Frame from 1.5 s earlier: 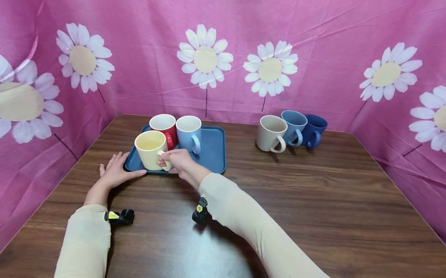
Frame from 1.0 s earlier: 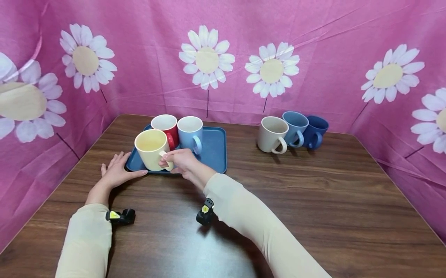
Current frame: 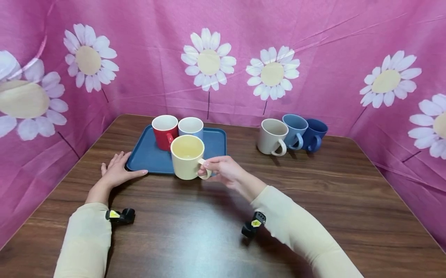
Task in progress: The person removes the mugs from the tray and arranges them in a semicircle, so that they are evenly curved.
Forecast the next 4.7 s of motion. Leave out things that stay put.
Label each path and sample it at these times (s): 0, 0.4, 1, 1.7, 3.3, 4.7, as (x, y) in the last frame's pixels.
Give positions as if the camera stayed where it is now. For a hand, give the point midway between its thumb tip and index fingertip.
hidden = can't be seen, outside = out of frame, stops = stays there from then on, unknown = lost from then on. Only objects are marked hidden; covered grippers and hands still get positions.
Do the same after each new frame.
yellow mug: (187, 157) (215, 157) (246, 156) (261, 157) (266, 153) (266, 155)
right hand: (204, 167) (233, 168) (266, 168) (279, 168) (283, 163) (294, 156)

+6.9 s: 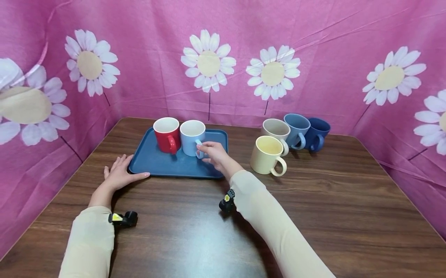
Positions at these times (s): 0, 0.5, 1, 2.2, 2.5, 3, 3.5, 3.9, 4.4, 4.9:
light blue mug with white inside: (193, 138) (195, 143) (199, 144) (241, 181) (258, 190) (286, 199) (322, 196) (339, 190) (352, 176) (353, 159)
right hand: (200, 146) (203, 151) (209, 153) (264, 197) (281, 207) (315, 220) (352, 219) (368, 212) (375, 193) (369, 170)

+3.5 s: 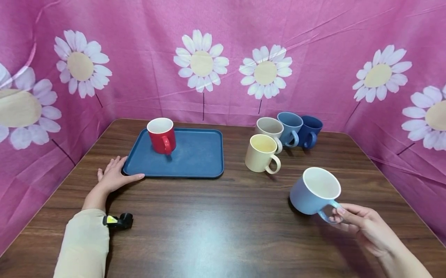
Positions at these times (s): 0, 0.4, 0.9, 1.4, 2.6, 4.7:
light blue mug with white inside: (315, 192) (331, 185) (343, 171) (344, 155) (334, 142) (330, 142)
right hand: (344, 213) (359, 206) (365, 187) (360, 166) (345, 149) (357, 156)

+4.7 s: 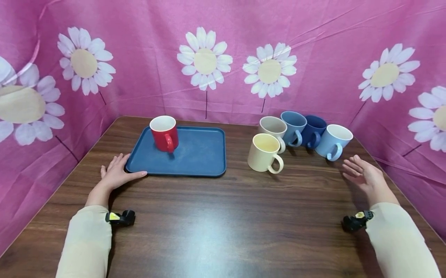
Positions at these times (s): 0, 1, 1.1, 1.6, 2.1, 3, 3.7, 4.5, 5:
red mug: (164, 134) (164, 134) (164, 134) (164, 134) (164, 134) (164, 134) (164, 134) (164, 136) (170, 142)
right hand: (361, 157) (332, 180) (325, 182) (284, 178) (241, 173) (193, 152) (177, 142) (174, 143) (181, 149)

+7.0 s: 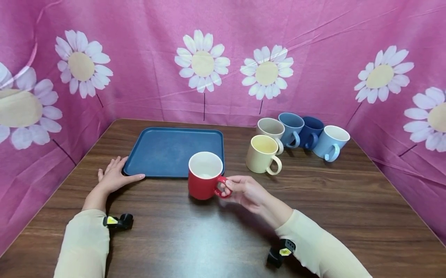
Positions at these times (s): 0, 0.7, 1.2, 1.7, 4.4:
red mug: (206, 176) (238, 192) (273, 195) (305, 192) hidden
right hand: (227, 186) (264, 208) (303, 214) (335, 213) unknown

